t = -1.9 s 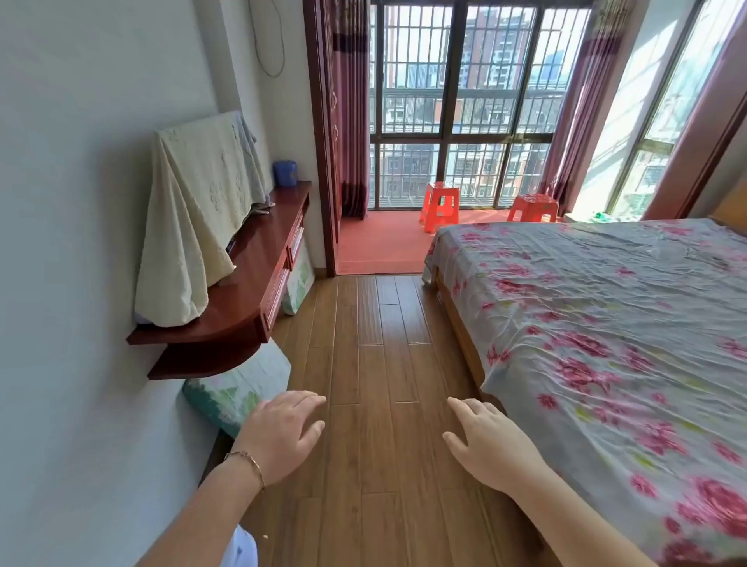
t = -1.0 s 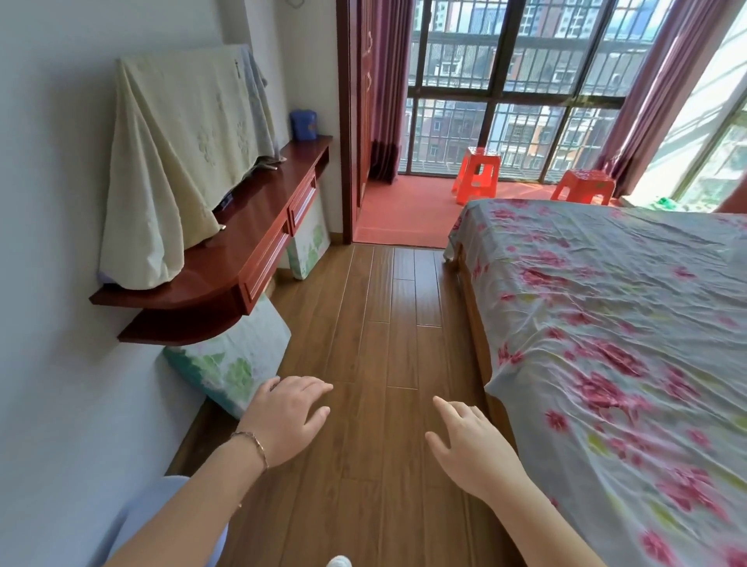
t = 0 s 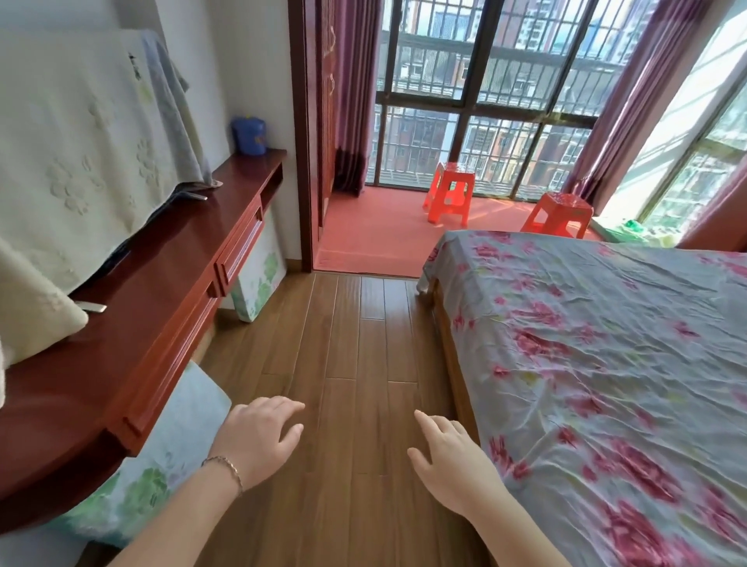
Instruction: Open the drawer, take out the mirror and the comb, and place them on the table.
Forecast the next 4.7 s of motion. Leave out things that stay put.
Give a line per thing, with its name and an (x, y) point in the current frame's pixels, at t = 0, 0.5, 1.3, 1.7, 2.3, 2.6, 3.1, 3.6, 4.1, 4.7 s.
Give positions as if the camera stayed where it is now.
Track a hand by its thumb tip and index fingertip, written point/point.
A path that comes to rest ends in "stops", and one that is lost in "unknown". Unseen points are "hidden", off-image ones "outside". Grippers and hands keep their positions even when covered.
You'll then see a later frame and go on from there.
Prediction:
red-fronted wooden drawer: (170, 358) (170, 358) (170, 358) (170, 358) (170, 358) (170, 358) (184, 349) (200, 348) (220, 351) (228, 357)
left hand: (307, 417)/(311, 393) (327, 328)/(325, 317) (199, 283)/(194, 282) (173, 309)/(162, 313) (194, 380)/(191, 385) (175, 410)/(174, 421) (177, 403)/(170, 394) (212, 404)/(206, 395) (241, 407)/(236, 400) (255, 408)/(251, 412)
right hand: (405, 437)/(410, 395) (410, 333)/(406, 310) (266, 256)/(251, 249) (226, 272)/(206, 273) (221, 309)/(221, 317) (213, 321)/(214, 330) (214, 324)/(209, 322) (239, 324)/(233, 324) (267, 325)/(259, 327) (277, 327)/(268, 330)

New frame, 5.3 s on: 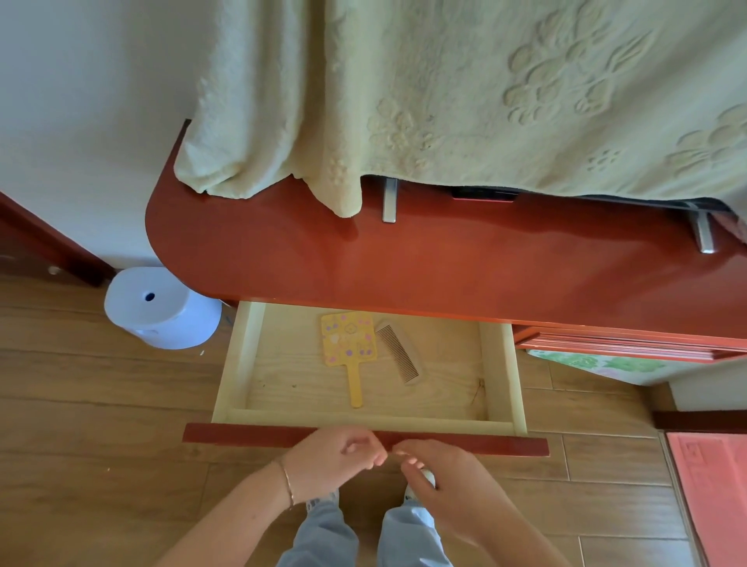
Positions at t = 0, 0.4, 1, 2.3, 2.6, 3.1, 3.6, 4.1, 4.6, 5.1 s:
yellow hand mirror: (349, 346) (349, 346) (351, 339) (376, 365) (420, 363) (428, 262) (441, 240) (435, 240) (431, 243) (430, 245)
cream comb: (400, 350) (400, 350) (400, 345) (444, 374) (477, 352) (498, 277) (487, 258) stops
left hand: (386, 444)/(391, 466) (359, 369)/(353, 379) (367, 382)/(346, 393) (357, 404)/(351, 408) (389, 408)/(387, 406) (426, 305)/(425, 319) (439, 281)/(441, 290) (439, 267)/(421, 282) (441, 268)/(417, 280) (433, 321)/(418, 312)
right hand: (405, 458)/(388, 442) (404, 365)/(400, 360) (402, 365)/(427, 349) (472, 388)/(464, 379) (499, 372)/(495, 363) (509, 303)/(507, 296) (501, 277)/(500, 271) (501, 274)/(494, 259) (498, 276)/(497, 261) (453, 346)/(449, 314)

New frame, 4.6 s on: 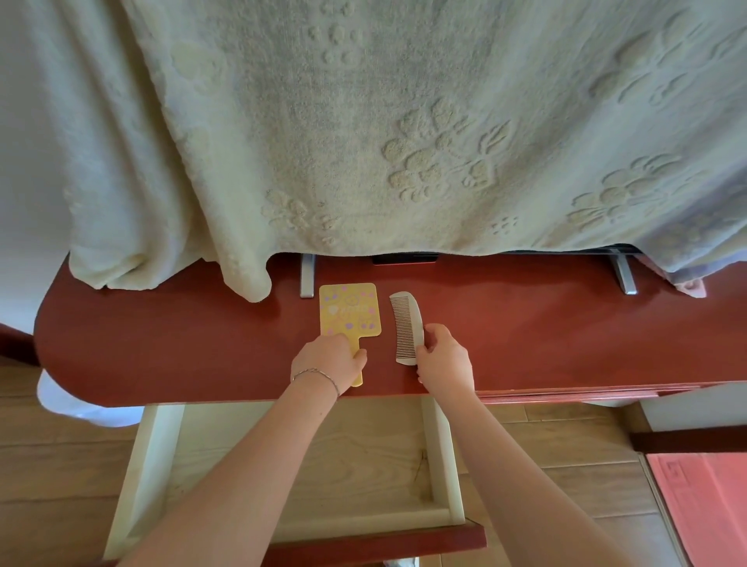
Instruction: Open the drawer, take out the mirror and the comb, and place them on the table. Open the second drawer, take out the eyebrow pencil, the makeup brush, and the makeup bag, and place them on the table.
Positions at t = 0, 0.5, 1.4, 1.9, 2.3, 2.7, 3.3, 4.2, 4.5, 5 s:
red-fronted wooden drawer: (315, 485) (315, 485) (302, 471) (306, 451) (306, 430) (310, 409) (316, 404) stops
left hand: (361, 343)/(341, 355) (346, 411)/(334, 399) (291, 563)/(295, 468) (290, 561)/(276, 449) (287, 490)/(270, 404) (285, 435)/(282, 387) (284, 413)/(289, 373) (458, 496)/(472, 448) (530, 512)/(543, 464) (577, 482)/(581, 438)
right hand: (423, 344)/(423, 325) (375, 432)/(367, 398) (360, 556)/(347, 471) (366, 550)/(367, 447) (368, 482)/(376, 398) (365, 429)/(377, 358) (368, 406)/(378, 345) outside/(593, 534) outside/(706, 547) (744, 565)/outside

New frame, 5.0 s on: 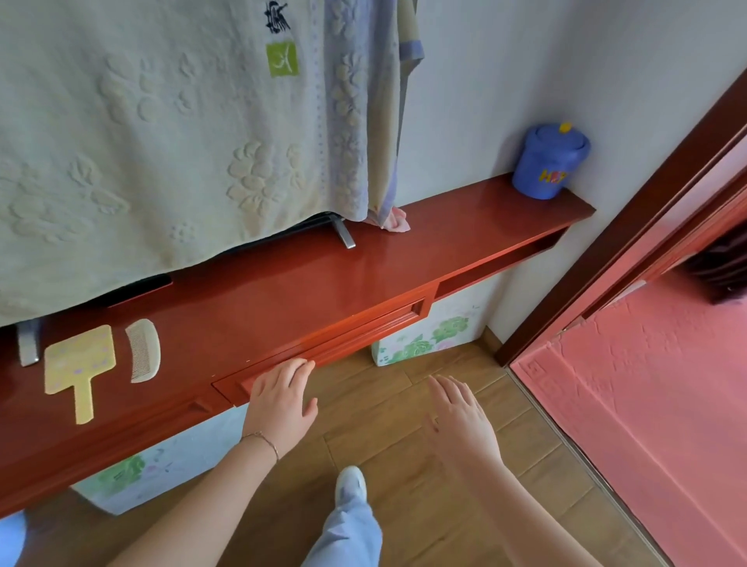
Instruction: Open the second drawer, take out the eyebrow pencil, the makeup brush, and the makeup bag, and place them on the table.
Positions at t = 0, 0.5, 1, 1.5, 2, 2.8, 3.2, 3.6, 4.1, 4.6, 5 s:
red-fronted wooden drawer: (333, 347) (333, 347) (333, 347) (333, 347) (333, 347) (342, 349) (349, 363) (354, 374) (359, 382) (363, 390) (363, 389)
left hand: (312, 409)/(309, 374) (316, 354)/(306, 326) (313, 359)/(299, 332) (307, 371)/(310, 367) (293, 388)/(300, 388) (298, 400)/(301, 388) (307, 426)/(308, 416) (312, 450)/(313, 447) (320, 474)/(325, 456) (325, 489)/(336, 472) (336, 490)/(353, 482)
right hand: (425, 409)/(429, 369) (409, 333)/(401, 303) (379, 321)/(364, 297) (389, 334)/(379, 337) (387, 340)/(381, 340) (393, 350)/(388, 344) (405, 369)/(398, 364) (415, 388)/(409, 382) (427, 405)/(419, 401) (435, 419)/(428, 411) (440, 441)/(431, 447)

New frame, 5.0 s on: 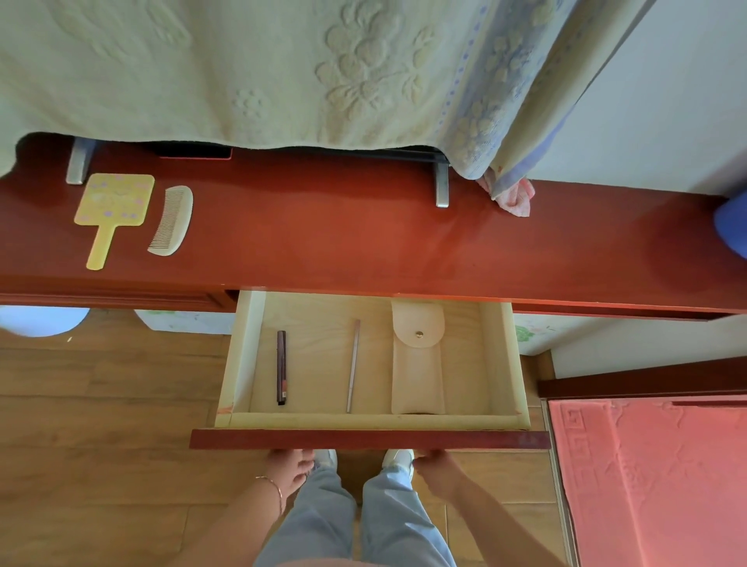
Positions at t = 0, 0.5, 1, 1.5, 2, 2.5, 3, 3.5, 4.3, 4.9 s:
dark eyebrow pencil: (281, 367) (281, 367) (281, 367) (279, 344) (286, 341) (299, 345) (268, 311) (236, 228) (231, 214) (229, 220)
thin silver makeup brush: (354, 366) (354, 366) (354, 366) (353, 365) (353, 365) (334, 349) (320, 287) (288, 238) (264, 226) (261, 222)
left hand: (298, 451)/(319, 451) (353, 453)/(339, 473) (330, 377)/(336, 377) (296, 373)/(283, 377) (274, 380)/(282, 346) (275, 374)/(290, 345) (274, 314)/(266, 300) (244, 225)/(232, 212) (241, 216)/(225, 205) (328, 265)/(330, 270)
right hand: (426, 468)/(414, 466) (373, 462)/(359, 450) (364, 398)/(352, 384) (354, 365)/(366, 375) (355, 371)/(356, 377) (345, 365)/(352, 373) (316, 299)/(323, 306) (285, 245)/(292, 256) (262, 227)/(272, 232) (381, 316)/(380, 332)

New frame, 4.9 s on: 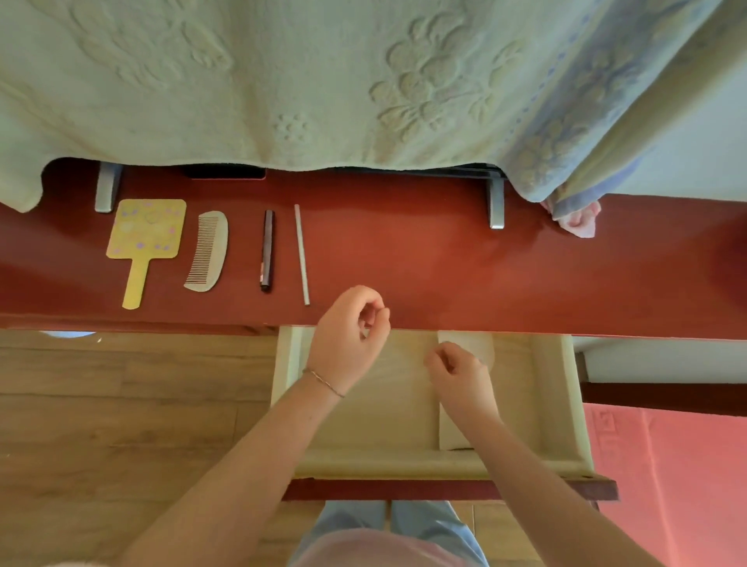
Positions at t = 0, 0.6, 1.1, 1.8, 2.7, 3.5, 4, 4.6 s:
beige makeup pouch: (465, 386) (473, 391) (468, 401) (457, 411) (380, 258) (374, 252) stops
left hand: (380, 308)/(382, 313) (430, 393)/(437, 391) (429, 390)/(431, 395) (420, 403)/(417, 400) (346, 261)/(352, 261) (344, 258)/(340, 234) (423, 368)/(414, 323) (409, 466)/(394, 381)
right hand: (433, 355)/(431, 373) (490, 387)/(488, 384) (486, 397)/(479, 398) (474, 406)/(477, 394) (413, 262)/(406, 256) (437, 280)/(422, 270) (457, 400)/(453, 360) (467, 495)/(457, 417)

